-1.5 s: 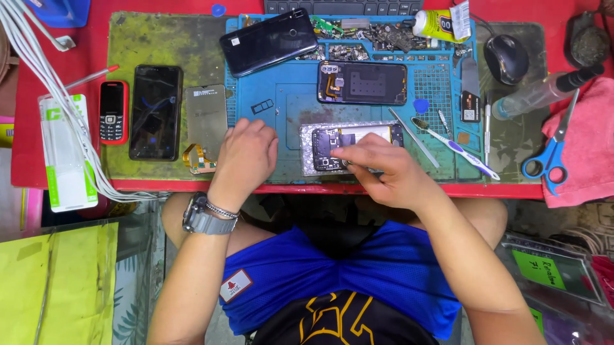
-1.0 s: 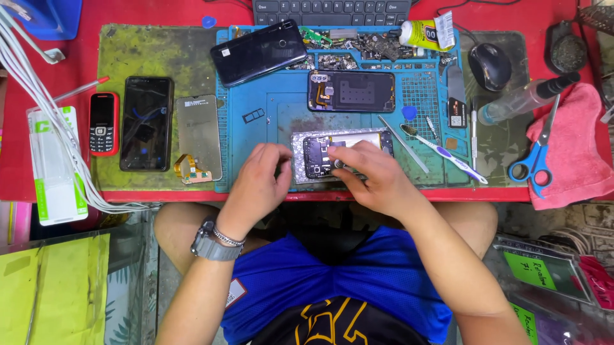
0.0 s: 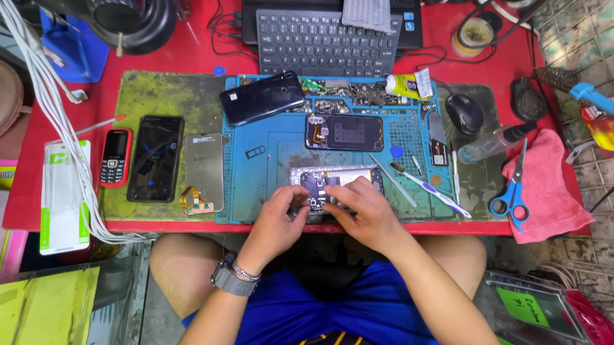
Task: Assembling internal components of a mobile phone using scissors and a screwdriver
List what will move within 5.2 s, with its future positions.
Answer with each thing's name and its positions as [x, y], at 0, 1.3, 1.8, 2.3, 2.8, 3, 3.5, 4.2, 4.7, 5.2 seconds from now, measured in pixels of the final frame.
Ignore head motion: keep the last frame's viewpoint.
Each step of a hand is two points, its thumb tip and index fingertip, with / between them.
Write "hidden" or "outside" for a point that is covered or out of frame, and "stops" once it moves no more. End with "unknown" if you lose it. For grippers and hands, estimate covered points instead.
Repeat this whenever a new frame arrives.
small precision screwdriver: [333, 199] [331, 199] [322, 200] [321, 198] [309, 207] [307, 208] [307, 208] [308, 207] [314, 204] [316, 201]
left hand: [308, 210]/[309, 195] [311, 211]/[312, 192] [310, 211]/[311, 193] [307, 213]/[315, 195] [295, 200]/[303, 190] [266, 156]/[269, 152] [274, 140]/[272, 143] [274, 144]/[270, 148] [279, 170]/[283, 165] [303, 202]/[306, 189]
right hand: [327, 206]/[324, 188] [328, 205]/[330, 179] [322, 205]/[317, 183] [322, 202]/[311, 181] [315, 212]/[302, 200] [311, 211]/[301, 197] [313, 209]/[291, 200] [313, 209]/[296, 198] [318, 208]/[302, 196] [320, 203]/[302, 192]

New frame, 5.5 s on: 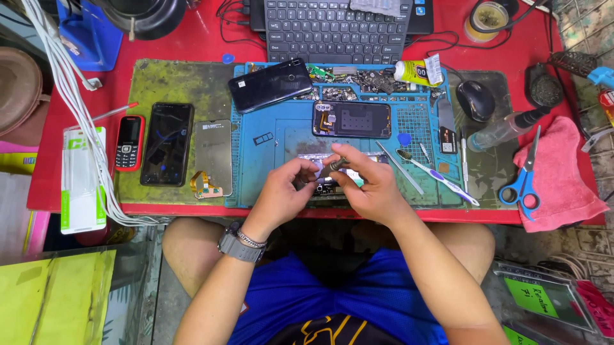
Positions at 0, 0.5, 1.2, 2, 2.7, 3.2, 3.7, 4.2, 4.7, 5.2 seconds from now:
small precision screwdriver: [331, 168] [333, 155] [346, 141] [341, 155] [344, 162] [337, 163] [337, 163] [335, 164] [335, 156] [324, 157]
left hand: [315, 184]/[319, 171] [319, 170]/[320, 155] [301, 177]/[297, 152] [304, 187]/[296, 162] [279, 133]/[279, 131] [280, 127]/[278, 129] [277, 122]/[269, 131] [303, 170]/[302, 168] [314, 177]/[312, 173] [307, 173]/[310, 171]
right hand: [333, 174]/[332, 147] [335, 163]/[332, 136] [347, 149]/[344, 122] [344, 164]/[335, 136] [336, 163]/[331, 147] [333, 169]/[323, 150] [336, 168]/[321, 153] [335, 170]/[321, 154] [330, 164]/[334, 136] [324, 163]/[319, 140]

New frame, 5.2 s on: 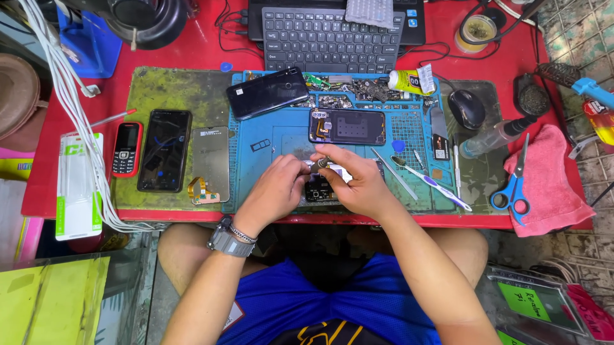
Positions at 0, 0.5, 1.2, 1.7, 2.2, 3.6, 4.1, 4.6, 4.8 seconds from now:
small precision screwdriver: [320, 164] [325, 156] [316, 159] [308, 166] [311, 165] [324, 163] [321, 167] [314, 173] hidden
left hand: [303, 179]/[306, 177] [306, 173]/[310, 169] [274, 155]/[282, 145] [275, 136]/[276, 136] [286, 148]/[277, 152] [305, 186]/[302, 180] [305, 185]/[305, 182] [303, 195]/[305, 188] [302, 195]/[305, 187]
right hand: [320, 170]/[315, 147] [326, 163]/[325, 135] [318, 165]/[308, 141] [307, 167]/[293, 153] [310, 165]/[301, 147] [315, 168]/[317, 146] [315, 172]/[315, 151] [313, 177]/[301, 162] [311, 175]/[298, 166]

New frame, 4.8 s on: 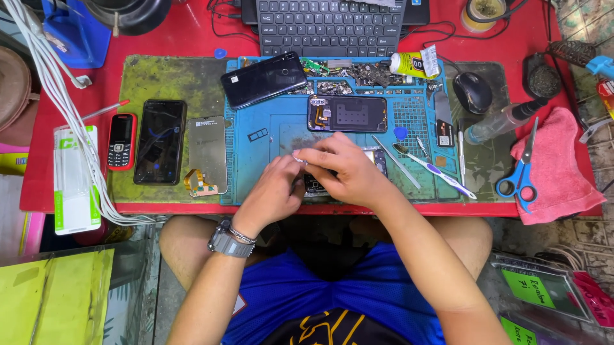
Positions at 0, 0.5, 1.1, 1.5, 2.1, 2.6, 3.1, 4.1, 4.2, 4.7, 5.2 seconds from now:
small precision screwdriver: hidden hidden hidden hidden hidden hidden hidden [406, 113] [411, 116] [414, 136] [423, 141]
black phone back cover with flex cable: [347, 113] [347, 113] [347, 113] [347, 113] [347, 113] [347, 113] [347, 113] [347, 119] [346, 120] [358, 116] [352, 129]
left hand: [301, 186]/[304, 177] [298, 189]/[299, 185] [300, 187]/[303, 183] [301, 187]/[302, 185] [298, 187]/[296, 189] [323, 184]/[324, 166] [339, 184]/[335, 157] [308, 152]/[313, 144] [308, 149]/[314, 141] [304, 150]/[308, 145] [311, 141]/[318, 135]
right hand: [309, 165]/[295, 156] [304, 174]/[285, 165] [303, 168]/[294, 154] [304, 171]/[297, 157] [302, 175]/[291, 160] [364, 175]/[358, 148] [360, 185]/[357, 158] [384, 113]/[383, 109] [387, 115]/[385, 111] [399, 120]/[395, 117] [394, 131]/[396, 128]

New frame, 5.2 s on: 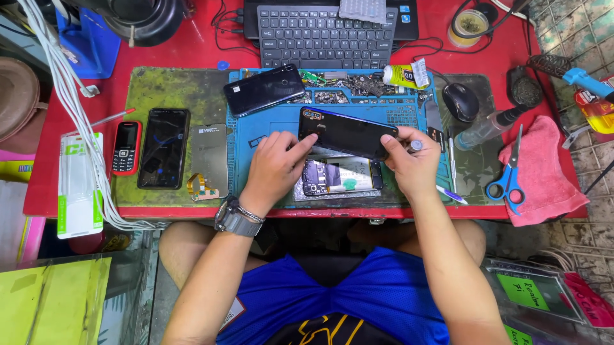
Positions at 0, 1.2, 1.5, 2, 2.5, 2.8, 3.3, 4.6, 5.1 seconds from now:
small precision screwdriver: [414, 146] [393, 127] [391, 127] [392, 129] [391, 132] [388, 131] [378, 126] [371, 146] [347, 163]
black phone back cover with flex cable: [347, 134] [335, 134] [334, 134] [334, 134] [333, 137] [331, 137] stops
tiny metal bracket: [270, 144] [270, 144] [270, 144] [270, 144] [270, 144] [270, 144] [270, 144] [294, 154] [324, 157]
left hand: [308, 146]/[315, 139] [317, 167]/[312, 167] [314, 167]/[311, 168] [314, 167]/[313, 168] [322, 175]/[321, 179] [328, 181]/[323, 182] [320, 198]/[319, 167] [291, 153]/[296, 154] [320, 158]/[325, 163]
right hand: [387, 137]/[388, 134] [369, 126]/[371, 123] [368, 126]/[370, 123] [368, 126]/[370, 122] [367, 129]/[369, 126] [367, 129]/[369, 126] [364, 129]/[367, 120] [351, 142]/[349, 135] [331, 159]/[328, 159]

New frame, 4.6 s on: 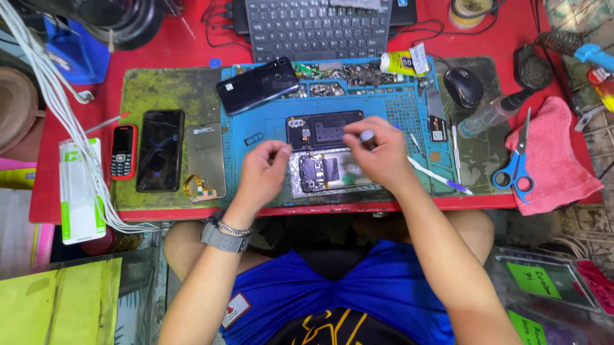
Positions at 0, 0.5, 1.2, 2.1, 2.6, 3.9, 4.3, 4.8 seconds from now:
small precision screwdriver: [367, 139] [341, 158] [323, 149] [314, 137] [316, 139] [326, 146] [328, 139] [296, 106]
tiny metal bracket: [289, 150] [318, 153] [309, 156] [309, 155] [308, 155] [309, 156] [308, 155] hidden
left hand: [286, 150]/[291, 150] [315, 154]/[321, 158] [306, 167]/[309, 163] [304, 167]/[309, 164] [304, 167]/[308, 164] [304, 168]/[308, 164] [304, 168]/[309, 163] [308, 171]/[306, 169]
right hand: [346, 136]/[344, 128] [325, 154]/[321, 155] [322, 154]/[325, 155] [319, 149]/[326, 153] [321, 153]/[325, 155] [326, 156]/[323, 158] [323, 149]/[323, 154] [292, 105]/[298, 80]

